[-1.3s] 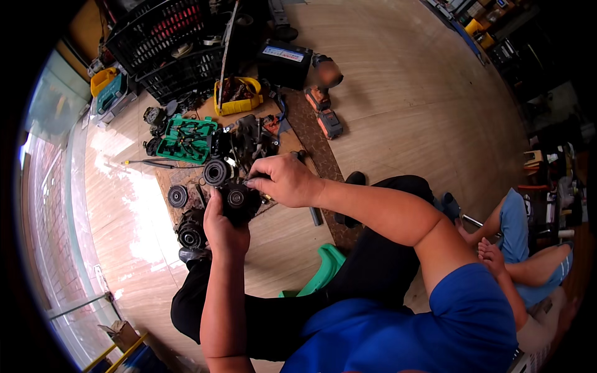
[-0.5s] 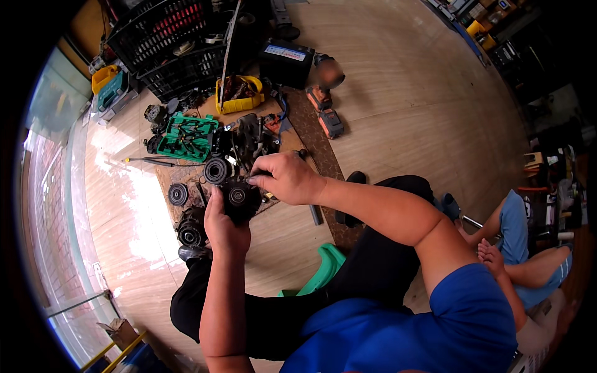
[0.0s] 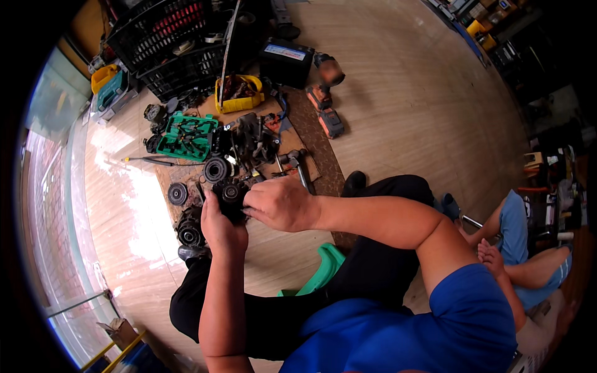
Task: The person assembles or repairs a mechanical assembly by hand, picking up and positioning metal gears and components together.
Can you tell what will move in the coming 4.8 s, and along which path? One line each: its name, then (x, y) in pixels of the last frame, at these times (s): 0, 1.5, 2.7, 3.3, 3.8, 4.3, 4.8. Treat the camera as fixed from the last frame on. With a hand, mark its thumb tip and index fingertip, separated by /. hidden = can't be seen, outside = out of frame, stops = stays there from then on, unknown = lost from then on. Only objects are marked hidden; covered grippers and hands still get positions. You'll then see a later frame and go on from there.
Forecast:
right hand: (248, 211)/(251, 204) (251, 194)/(257, 189) (251, 200)/(256, 194) (252, 199)/(256, 193) (253, 186)/(256, 182) (251, 209)/(257, 202) (252, 184)/(256, 179)

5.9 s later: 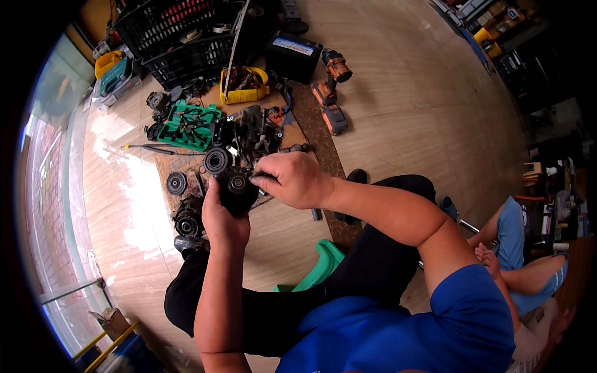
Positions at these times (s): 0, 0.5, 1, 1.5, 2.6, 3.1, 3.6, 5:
right hand: (257, 181)/(262, 176) (256, 190)/(260, 183) (256, 186)/(260, 178) (260, 182)/(263, 175) (261, 199)/(262, 194) (259, 181)/(263, 177) (254, 202)/(257, 197) (258, 178)/(262, 172)

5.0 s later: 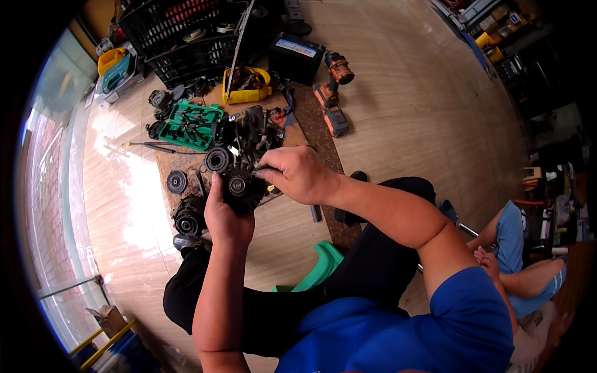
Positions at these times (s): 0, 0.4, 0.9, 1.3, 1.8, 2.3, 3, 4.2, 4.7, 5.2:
black toothed gear with bearing: (241, 188) (237, 187) (242, 190) (235, 185) (240, 189) (234, 185) (240, 188) (224, 208) (238, 204) (240, 193)
left hand: (215, 176)/(231, 163) (213, 179)/(229, 165) (213, 177)/(232, 166) (212, 180)/(226, 165) (214, 177)/(228, 164) (210, 180)/(225, 166) (217, 177)/(231, 166) (209, 198)/(214, 201) (227, 195)/(229, 201) (228, 185)/(219, 188)
right hand: (259, 177)/(264, 171) (259, 204)/(262, 198) (262, 176)/(268, 171) (256, 202)/(258, 195) (262, 171)/(265, 166) (258, 195)/(259, 188) (261, 183)/(263, 175) (315, 125)/(321, 119) (343, 124)/(348, 116) (319, 154)/(322, 144)

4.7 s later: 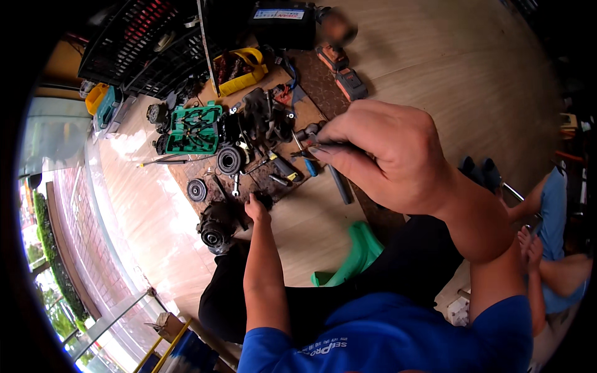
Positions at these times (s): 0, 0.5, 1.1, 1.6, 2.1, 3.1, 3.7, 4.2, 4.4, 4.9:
black toothed gear with bearing: (262, 200) (260, 188) stops
small dark metal ring component: hidden (245, 186) (235, 146) (220, 202) (210, 203) (207, 199) (198, 204) (194, 204) (196, 202) (199, 201)
left hand: (250, 191)/(254, 195) (248, 181)/(241, 185) (220, 137)/(241, 126) (206, 192)/(215, 186) (205, 200)/(209, 195) (192, 192)/(200, 187) (180, 202)/(186, 196) (173, 200)/(176, 194) stops
right hand: (329, 151)/(333, 139) (305, 195)/(305, 184) (242, 132)/(247, 124) (220, 198)/(219, 188) (231, 205)/(219, 194) (223, 205)/(216, 193) (219, 208)/(215, 196) (222, 207)/(219, 198) (226, 205)/(221, 196) (226, 208)/(224, 199)

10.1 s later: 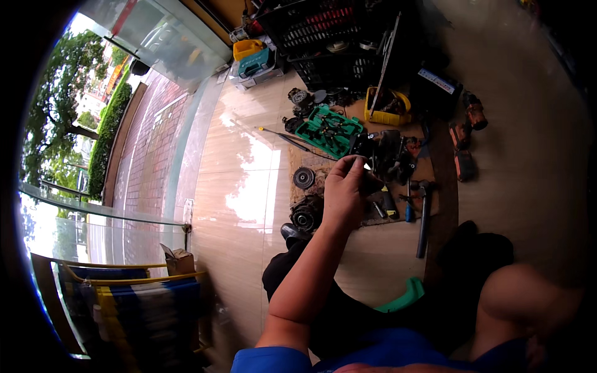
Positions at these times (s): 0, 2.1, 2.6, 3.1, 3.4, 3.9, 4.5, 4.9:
small dark metal ring component: (368, 177) (367, 176) (368, 176) (371, 174) (382, 171) (380, 175) (373, 175) (374, 180)

